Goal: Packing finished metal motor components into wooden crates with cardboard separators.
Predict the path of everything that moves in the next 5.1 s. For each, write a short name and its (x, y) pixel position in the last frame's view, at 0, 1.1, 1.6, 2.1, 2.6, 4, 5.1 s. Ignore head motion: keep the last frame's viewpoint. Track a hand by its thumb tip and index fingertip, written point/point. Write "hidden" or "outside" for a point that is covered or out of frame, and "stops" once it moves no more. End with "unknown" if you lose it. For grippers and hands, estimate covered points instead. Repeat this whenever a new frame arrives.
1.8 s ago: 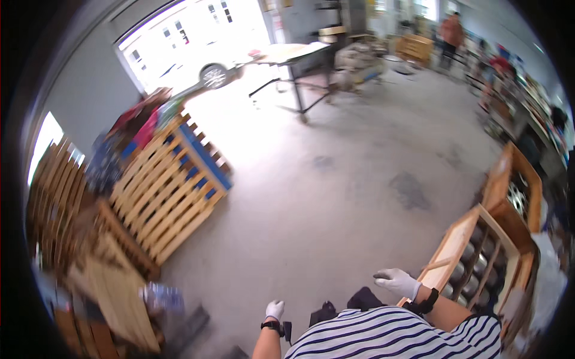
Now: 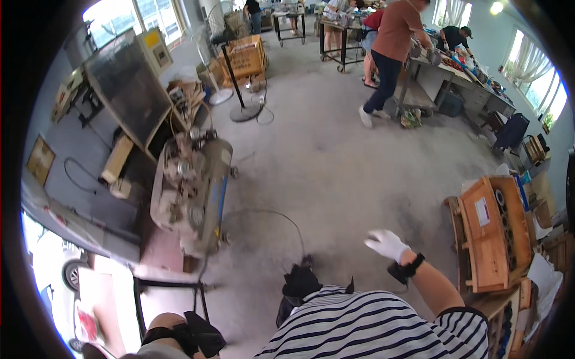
right hand: (369, 243)/(373, 237) (346, 80)/(349, 83) (348, 72)/(351, 76) (354, 55)/(357, 59) (378, 67)/(379, 72) (414, 44)/(417, 46) (418, 51)/(419, 54)

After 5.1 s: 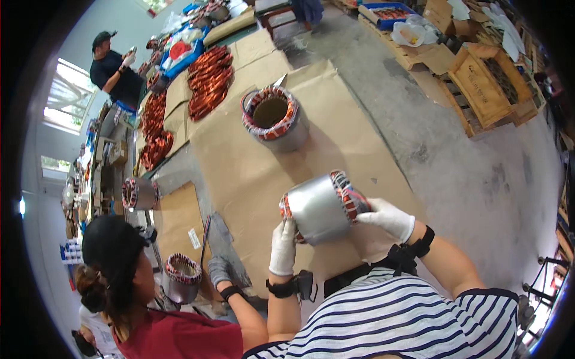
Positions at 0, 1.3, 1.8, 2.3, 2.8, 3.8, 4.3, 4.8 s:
grey metal motor stator with copper windings: (322, 208) (526, 213) (553, 185) (566, 164) hidden hidden hidden hidden
left hand: (288, 216)/(301, 222) (521, 199)/(517, 202) (552, 175)/(549, 179) (565, 157)/(563, 160) unknown
right hand: (358, 217)/(346, 205) (531, 213)/(527, 216) (555, 196)/(553, 194) (569, 172)/(567, 171) unknown

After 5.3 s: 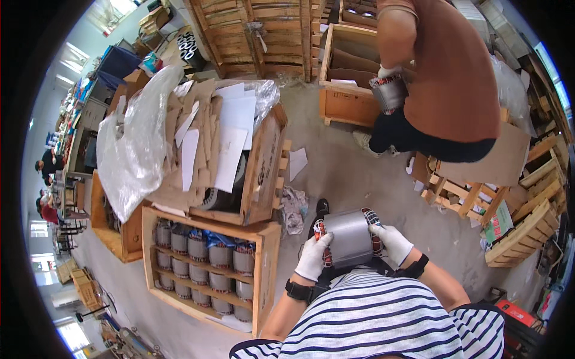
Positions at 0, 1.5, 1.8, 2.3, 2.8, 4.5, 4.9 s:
grey metal motor stator with copper windings: (348, 238) (338, 108) (331, 101) (332, 99) (327, 100) (330, 101) (331, 97)
left hand: (332, 235)/(334, 236) (327, 98)/(328, 106) (320, 91)/(321, 99) (322, 90)/(322, 96) (318, 93)/(318, 98) (322, 92)/(321, 97) (325, 87)/(325, 92)
right hand: (370, 228)/(365, 233) (359, 108)/(352, 115) (353, 102)/(345, 109) (353, 101)/(346, 109) (347, 99)/(341, 108) (348, 105)/(342, 112) (350, 101)/(344, 107)

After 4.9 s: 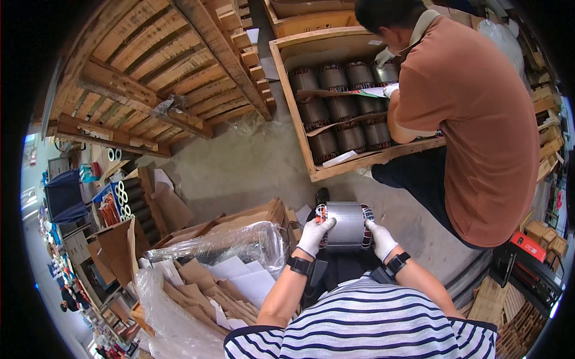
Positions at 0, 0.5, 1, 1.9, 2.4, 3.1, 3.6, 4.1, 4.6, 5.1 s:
grey metal motor stator with copper windings: (344, 225) (348, 195) (346, 178) (339, 173) (336, 172) (335, 176) (341, 174) (333, 163) hidden hidden
left hand: (334, 221)/(334, 221) (342, 187)/(340, 183) (340, 168)/(340, 167) (332, 165)/(329, 162) (327, 164)/(323, 162) (329, 167)/(325, 164) (334, 165)/(331, 165) (324, 172)/(323, 161) (299, 177)/(295, 170) (365, 239)/(357, 239)
right hand: (367, 220)/(360, 225) (372, 193)/(364, 194) (368, 176)/(360, 180) (358, 179)/(358, 179) (387, 230)/(384, 227) (375, 220)/(376, 217) (378, 232)/(380, 228) (377, 235)/(376, 229) (382, 246)/(381, 240) (425, 284)/(421, 280)

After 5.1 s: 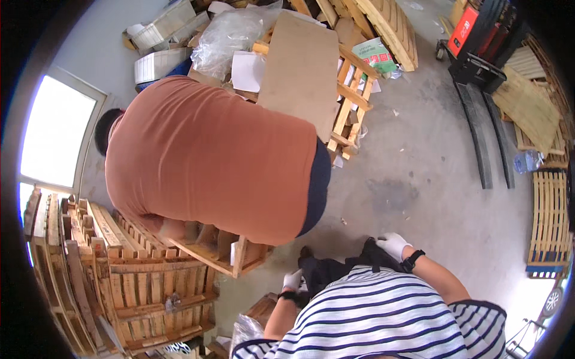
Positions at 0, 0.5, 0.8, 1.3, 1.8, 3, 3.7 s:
left hand: (305, 269)/(305, 272) (382, 152)/(383, 156) (352, 112)/(353, 116) (257, 70)/(247, 74) (231, 64)/(220, 70) (356, 125)/(353, 129) (449, 204)/(446, 205)
right hand: (380, 242)/(381, 241) (408, 166)/(406, 168) (428, 140)/(428, 145) (428, 107)/(430, 112) (224, 74)/(229, 77) (411, 79)/(413, 82) (419, 137)/(414, 140)

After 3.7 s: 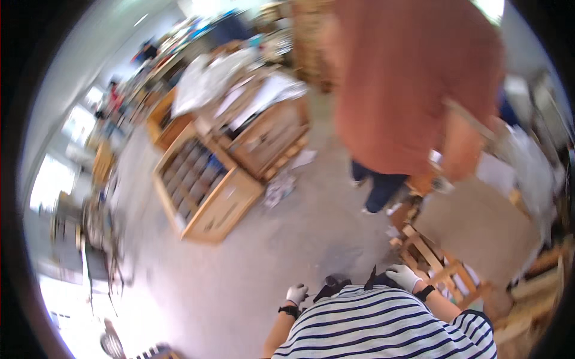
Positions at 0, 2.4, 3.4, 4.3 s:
left hand: (306, 288)/(307, 287) (130, 245)/(132, 247) (112, 190)/(112, 190) (109, 175)/(110, 176)
right hand: (388, 273)/(387, 271) (145, 198)/(147, 199) (123, 157)/(126, 157) (112, 143)/(114, 143)

